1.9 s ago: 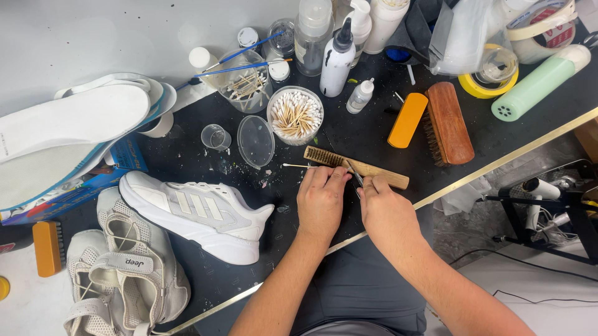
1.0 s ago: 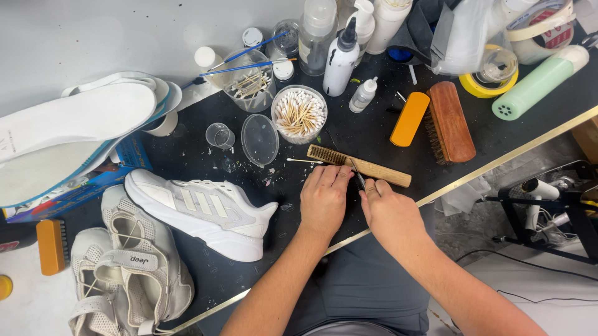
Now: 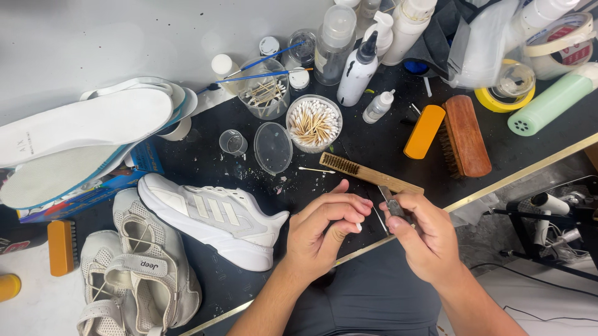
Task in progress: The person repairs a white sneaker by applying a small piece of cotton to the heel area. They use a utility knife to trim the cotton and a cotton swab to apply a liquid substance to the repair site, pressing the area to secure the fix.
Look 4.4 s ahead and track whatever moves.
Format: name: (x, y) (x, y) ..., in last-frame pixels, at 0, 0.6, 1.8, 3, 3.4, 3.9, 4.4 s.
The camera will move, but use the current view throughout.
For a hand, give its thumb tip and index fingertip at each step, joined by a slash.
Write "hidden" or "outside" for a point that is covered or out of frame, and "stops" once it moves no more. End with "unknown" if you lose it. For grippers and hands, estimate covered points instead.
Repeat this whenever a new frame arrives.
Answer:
gray utility knife: (396, 208) (392, 228) (386, 216) (384, 194) (381, 191) (378, 189) (377, 187)
small glue bottle: (358, 226) (343, 228) (354, 211) hidden hidden hidden hidden
left hand: (358, 222)/(358, 218) (341, 224)/(342, 219) (353, 215)/(347, 205) (364, 182)/(359, 173) stops
right hand: (392, 219)/(387, 207) (375, 233)/(374, 218) (360, 220)/(364, 206) (380, 199)/(384, 185) (377, 196)/(381, 182) (376, 196)/(377, 184) (374, 194)/(376, 182)

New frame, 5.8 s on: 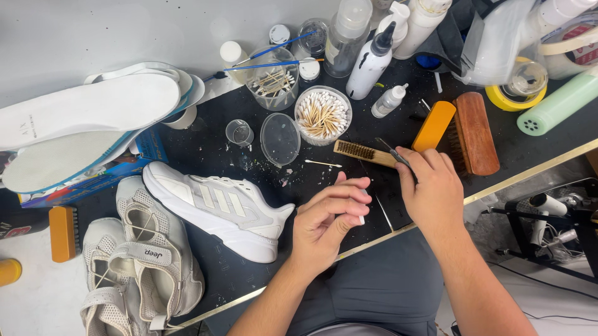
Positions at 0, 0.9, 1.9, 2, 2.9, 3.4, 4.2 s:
small glue bottle: (361, 220) (311, 224) (290, 223) (289, 223) (286, 226) (289, 224) (296, 222)
left hand: (361, 218)/(363, 212) (305, 231)/(299, 222) (261, 257)/(255, 238) (260, 257)/(255, 238) (265, 258)/(231, 239) (262, 257)/(246, 236) (264, 256)/(261, 240)
right hand: (398, 164)/(398, 150) (312, 234)/(309, 212) (294, 229)/(288, 217) (294, 229)/(288, 216) (291, 231)/(284, 218) (295, 229)/(288, 218) (298, 228)/(293, 214)

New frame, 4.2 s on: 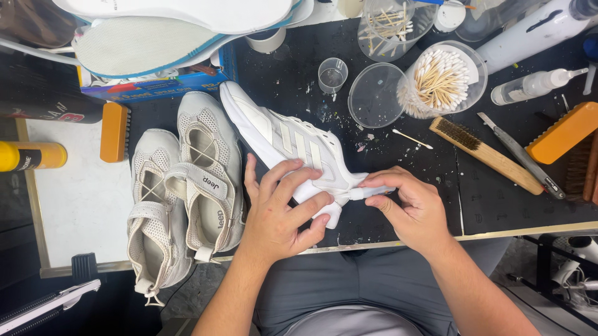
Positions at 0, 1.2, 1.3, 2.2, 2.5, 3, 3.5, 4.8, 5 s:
small glue bottle: (368, 192) (368, 191) (368, 190) (367, 189) (366, 189) (366, 192) (378, 184) (479, 183) (483, 180)
left hand: (326, 219)/(329, 202) (325, 220)/(329, 205) (325, 219)/(327, 205) (325, 217)/(328, 202) (324, 216)/(326, 202) (325, 216)/(310, 197) (324, 216)/(330, 196) (472, 87)/(487, 73) (474, 84)/(481, 73)
right hand: (368, 199)/(368, 183) (368, 199)/(367, 185) (368, 198)/(367, 185) (366, 196)/(366, 184) (365, 197)/(365, 184) (366, 200)/(366, 185) (379, 193)/(380, 179) (476, 190)/(489, 175) (478, 190)/(493, 175)

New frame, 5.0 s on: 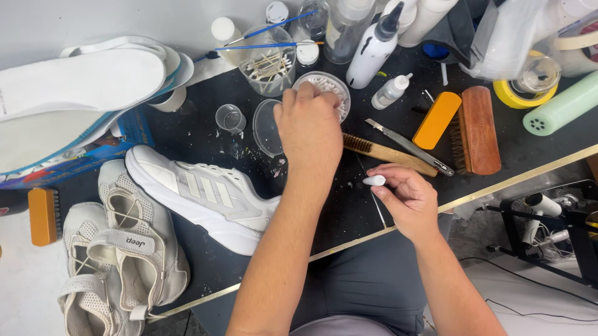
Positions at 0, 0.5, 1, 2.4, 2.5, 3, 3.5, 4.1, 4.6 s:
small glue bottle: (376, 180) (375, 182) (366, 184) (335, 185) (338, 182) (363, 118) (365, 114) (352, 116) (352, 116)
wooden cotton swab: hidden hidden (300, 190) (281, 197) (282, 195) (281, 195) (279, 194) (280, 204) (285, 212)
left hand: (332, 109)/(335, 100) (325, 135)/(316, 135) (293, 203)/(279, 206) (276, 208)/(261, 218) (276, 207)/(261, 218) (272, 208)/(259, 220) (270, 208)/(256, 220) (279, 223)/(265, 225) (246, 251)/(246, 229)
right hand: (376, 189)/(380, 174) (374, 191)/(377, 175) (370, 195)/(370, 177) (344, 193)/(343, 175) (348, 190)/(346, 173) (362, 123)/(380, 115) (359, 122)/(383, 114) (283, 206)/(281, 200) (293, 212)/(288, 209)

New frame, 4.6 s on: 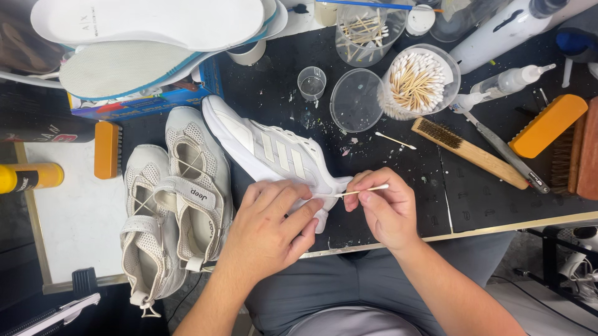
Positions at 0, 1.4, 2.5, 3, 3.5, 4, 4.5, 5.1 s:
wooden cotton swab: (355, 192) (344, 202) (348, 198) (355, 200) (362, 192) stops
left hand: (313, 225)/(320, 203) (318, 224)/(300, 207) (314, 222)/(306, 200) (313, 220)/(317, 198) (306, 203)/(311, 198) (315, 197)/(312, 194) (312, 197)/(312, 192) (305, 189)/(307, 190)
right hand: (363, 194)/(359, 190) (341, 204)/(337, 198) (350, 200)/(347, 196) (356, 201)/(355, 198) (362, 194)/(362, 192) stops

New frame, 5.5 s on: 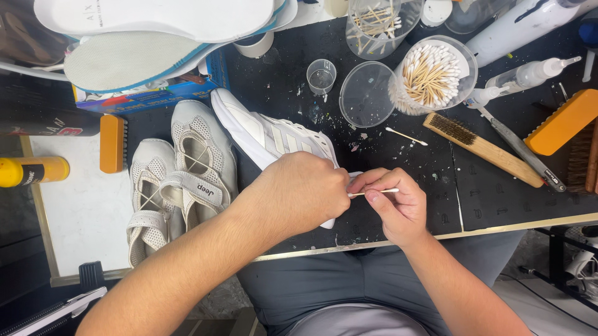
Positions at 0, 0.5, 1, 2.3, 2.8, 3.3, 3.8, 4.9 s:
white striped sneaker: (284, 152) (286, 153) (284, 155) (302, 164) (300, 158) stops
gray utility knife: (521, 147) (521, 147) (521, 147) (516, 147) (432, 203) (423, 191) stops
wooden cotton swab: (372, 192) (368, 213) (369, 212) (395, 202) (395, 202) hidden hidden hidden
left hand: (324, 200)/(320, 196) (315, 199)/(310, 166) (342, 226)/(303, 166) (331, 213)/(351, 143) (334, 208)/(350, 135) stops
right hand: (373, 192)/(373, 193) (360, 211)/(368, 210) (361, 214)/(370, 211) (503, 140)/(507, 131) (408, 195)/(412, 185) (375, 192)/(377, 183) stops

